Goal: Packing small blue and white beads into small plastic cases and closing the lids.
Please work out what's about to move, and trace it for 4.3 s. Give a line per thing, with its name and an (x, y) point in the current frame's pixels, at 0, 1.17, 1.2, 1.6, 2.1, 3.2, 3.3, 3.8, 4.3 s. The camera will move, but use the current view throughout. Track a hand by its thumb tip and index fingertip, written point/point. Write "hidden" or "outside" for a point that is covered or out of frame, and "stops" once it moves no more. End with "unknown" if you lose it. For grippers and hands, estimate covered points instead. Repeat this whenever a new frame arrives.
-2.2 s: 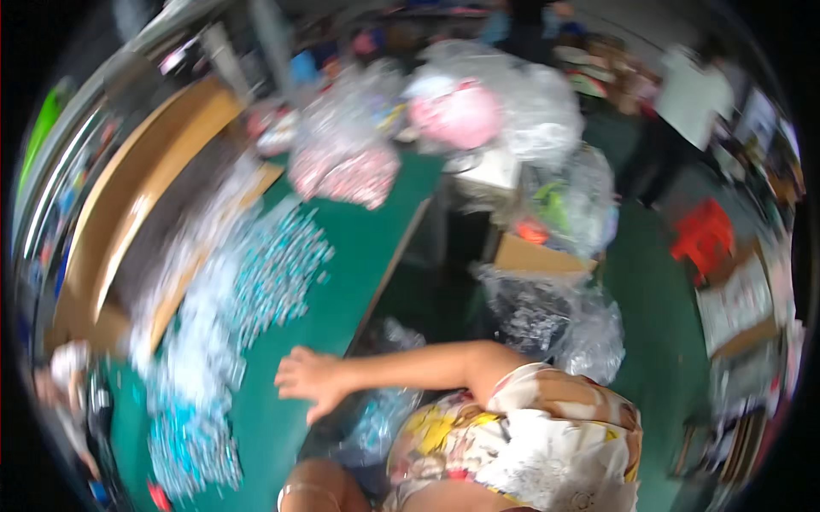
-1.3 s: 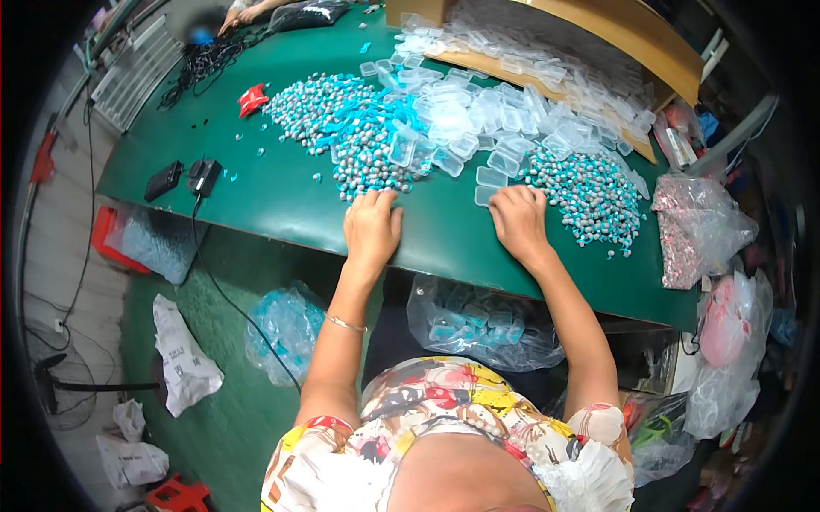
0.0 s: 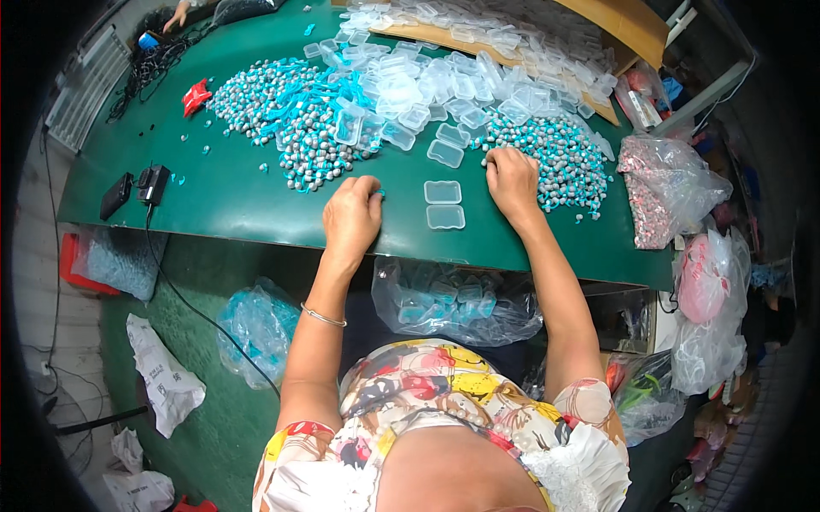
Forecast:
clear hinged plastic case: (443, 205) (449, 205) (449, 205) (451, 208) (451, 212) (447, 210) (449, 211) (453, 221) (456, 228)
left hand: (377, 194)/(375, 186) (442, 230)/(439, 212) (443, 231)/(440, 211) (446, 234)/(440, 205) (447, 238)/(441, 208) (444, 240)/(436, 210) (444, 240)/(437, 209) (447, 235)/(444, 204) (445, 231)/(436, 222)
right hand: (490, 164)/(490, 157) (461, 222)/(452, 211) (462, 219)/(454, 208) (412, 139)/(409, 132) (374, 106)/(379, 102) (464, 207)/(459, 196) (462, 197)/(459, 184) (465, 232)/(461, 206) (455, 236)/(453, 222)

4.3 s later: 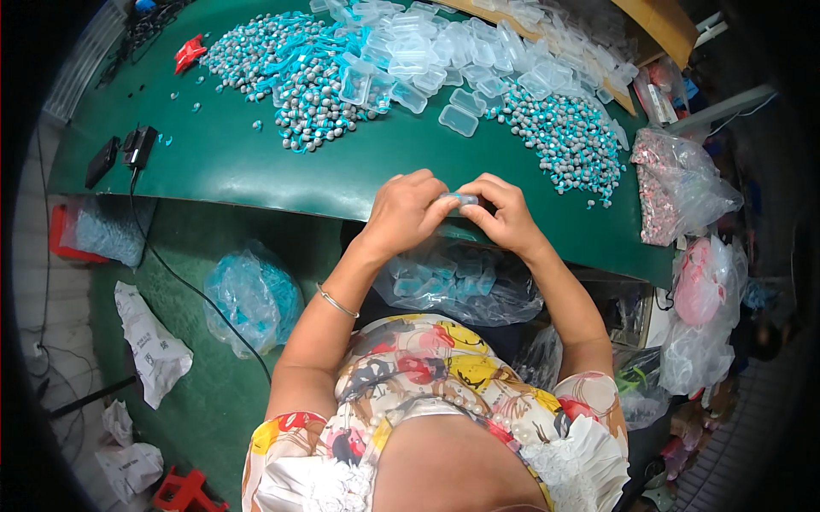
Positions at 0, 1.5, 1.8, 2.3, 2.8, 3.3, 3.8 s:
clear hinged plastic case: (463, 200) (456, 199) (480, 277) (481, 282) hidden hidden hidden
clear hinged plastic case: (463, 113) (463, 113) (463, 113) (456, 114) (455, 119) (450, 123) (451, 141)
left hand: (453, 202)/(443, 192) (452, 208)/(445, 196) (473, 280)/(467, 262) (474, 282)/(477, 264) (383, 114)/(380, 105) (387, 109)/(382, 108) (390, 105)/(387, 106)
right hand: (462, 209)/(461, 193) (460, 204)/(459, 189) (469, 136)/(475, 113) (451, 133)/(466, 103) (446, 142)/(463, 97) (444, 149)/(464, 107) (449, 152)/(455, 119)

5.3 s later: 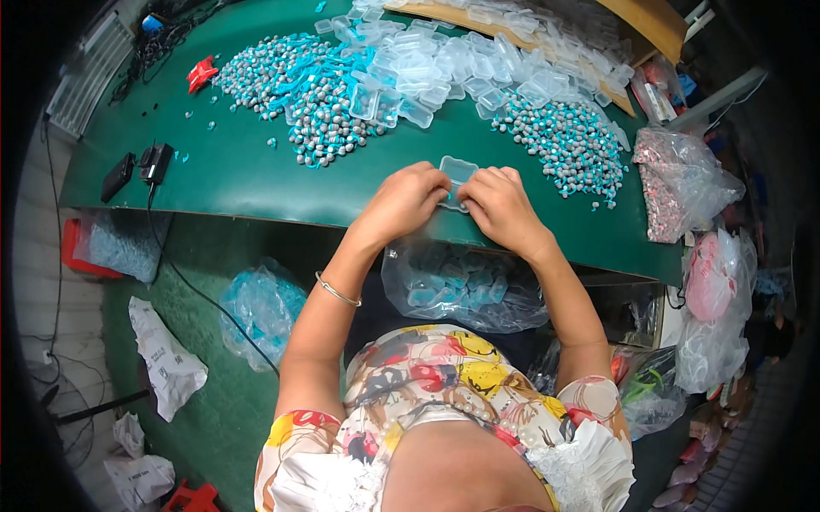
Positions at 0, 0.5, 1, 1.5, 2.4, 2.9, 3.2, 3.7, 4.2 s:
small blue plastic strip bundle: hidden hidden hidden hidden hidden (320, 76) (424, 134) (449, 194) (447, 195)
left hand: (441, 192)/(443, 187) (435, 190)/(439, 185) (442, 207)/(441, 188) (445, 206)/(442, 188) (448, 207)/(448, 175) (450, 212)/(450, 182) stops
right hand: (468, 201)/(464, 198) (463, 200)/(460, 193) (464, 199)/(460, 193) (469, 199)/(465, 196) (335, 71)/(327, 68) (332, 75)/(323, 68) (438, 131)/(433, 118) (465, 199)/(465, 190) (467, 200)/(462, 189)

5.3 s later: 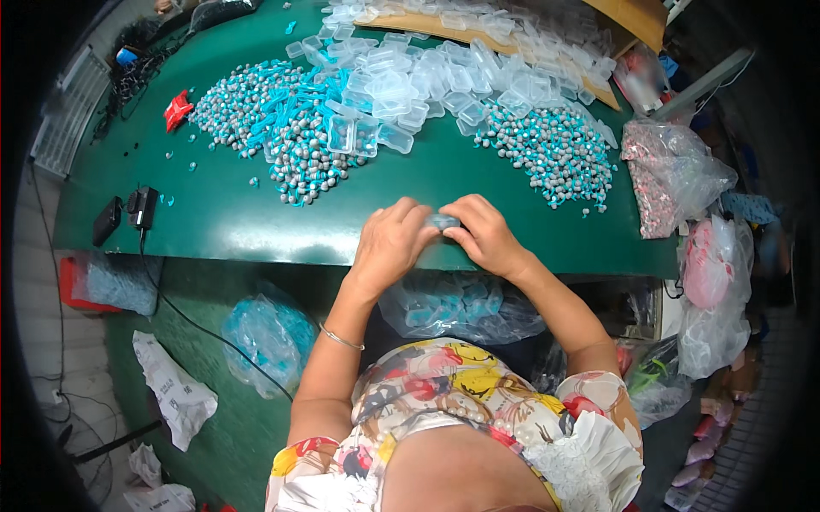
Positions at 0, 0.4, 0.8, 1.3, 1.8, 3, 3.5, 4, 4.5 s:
clear hinged plastic case: (395, 137) (395, 137) (395, 137) (437, 182) (447, 197) stops
left hand: (434, 231)/(429, 214) (430, 231)/(422, 225) (442, 245)/(431, 235) (462, 297)/(450, 291) (340, 182)/(338, 174) (377, 198)/(381, 188) (426, 206)/(428, 197) (439, 209)/(438, 202) (442, 223)/(438, 196)
right hand: (448, 233)/(446, 212) (440, 233)/(441, 221) (412, 160)/(413, 150) (459, 200)/(460, 193) (464, 224)/(467, 217) (474, 144)/(475, 136) (476, 198)/(472, 190) (454, 208)/(454, 201) (460, 205)/(458, 202)

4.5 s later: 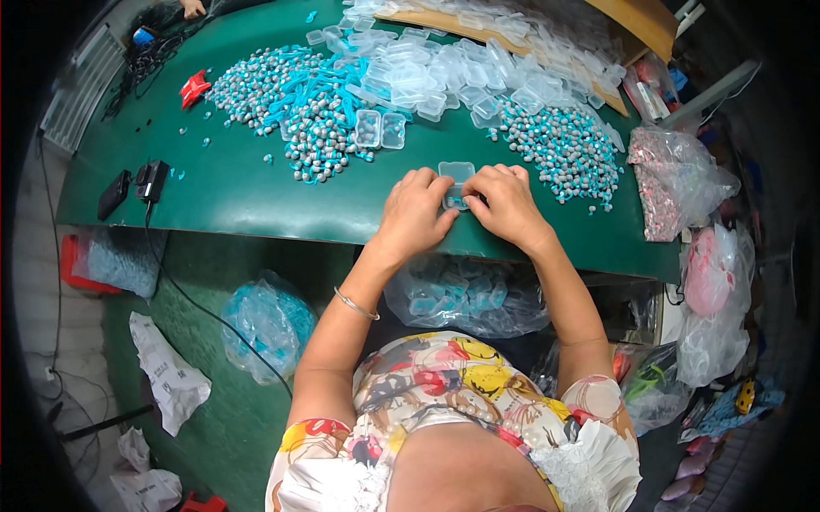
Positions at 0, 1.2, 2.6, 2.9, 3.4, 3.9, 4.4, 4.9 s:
clear hinged plastic case: (456, 184) (453, 200) (458, 192) (458, 193) (461, 199) (465, 208) (460, 246) hidden
clear hinged plastic case: (381, 129) (381, 129) (381, 129) (381, 129) (381, 129) (381, 129) (381, 129) (402, 177)
small blue plastic strip bundle: hidden (359, 95) (457, 199) (460, 203) (460, 203) hidden hidden hidden
left hand: (452, 212)/(450, 185) (451, 215)/(449, 183) (450, 220)/(447, 191) (451, 220)/(447, 191) (452, 221)/(450, 181) (453, 213)/(449, 199) (453, 255)/(443, 245) (466, 288)/(461, 280)
right hand: (470, 195)/(469, 193) (378, 121)/(371, 113) (475, 203)/(472, 194) (479, 191)/(473, 180) (475, 189)/(476, 177) (470, 220)/(469, 201) (434, 167)/(425, 155) (429, 192)/(429, 188)

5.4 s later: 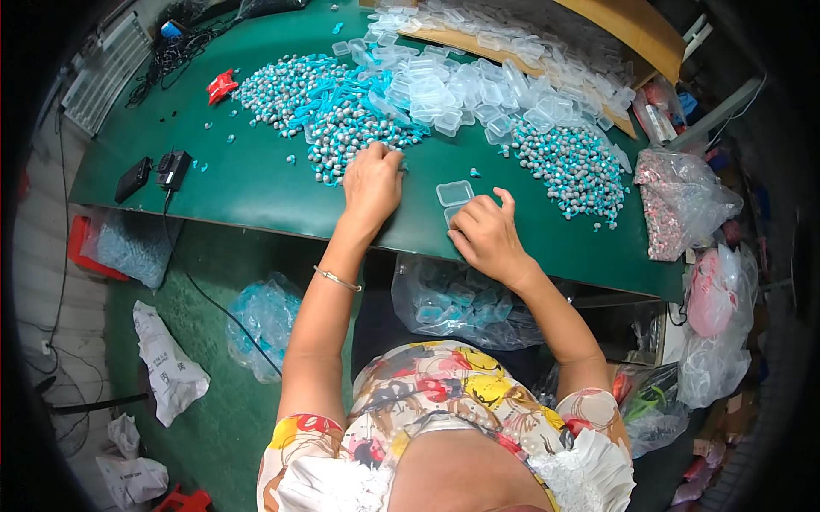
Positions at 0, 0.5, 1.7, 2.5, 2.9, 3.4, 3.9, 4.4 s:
left hand: (396, 167)/(396, 160) (415, 194)/(417, 184) (454, 220)/(450, 212) (456, 229)/(453, 218) stops
right hand: (455, 231)/(458, 227) (476, 175)/(473, 168) (504, 174)/(502, 173) (477, 221)/(479, 214) (484, 226)/(478, 221) (480, 233)/(471, 227) stops

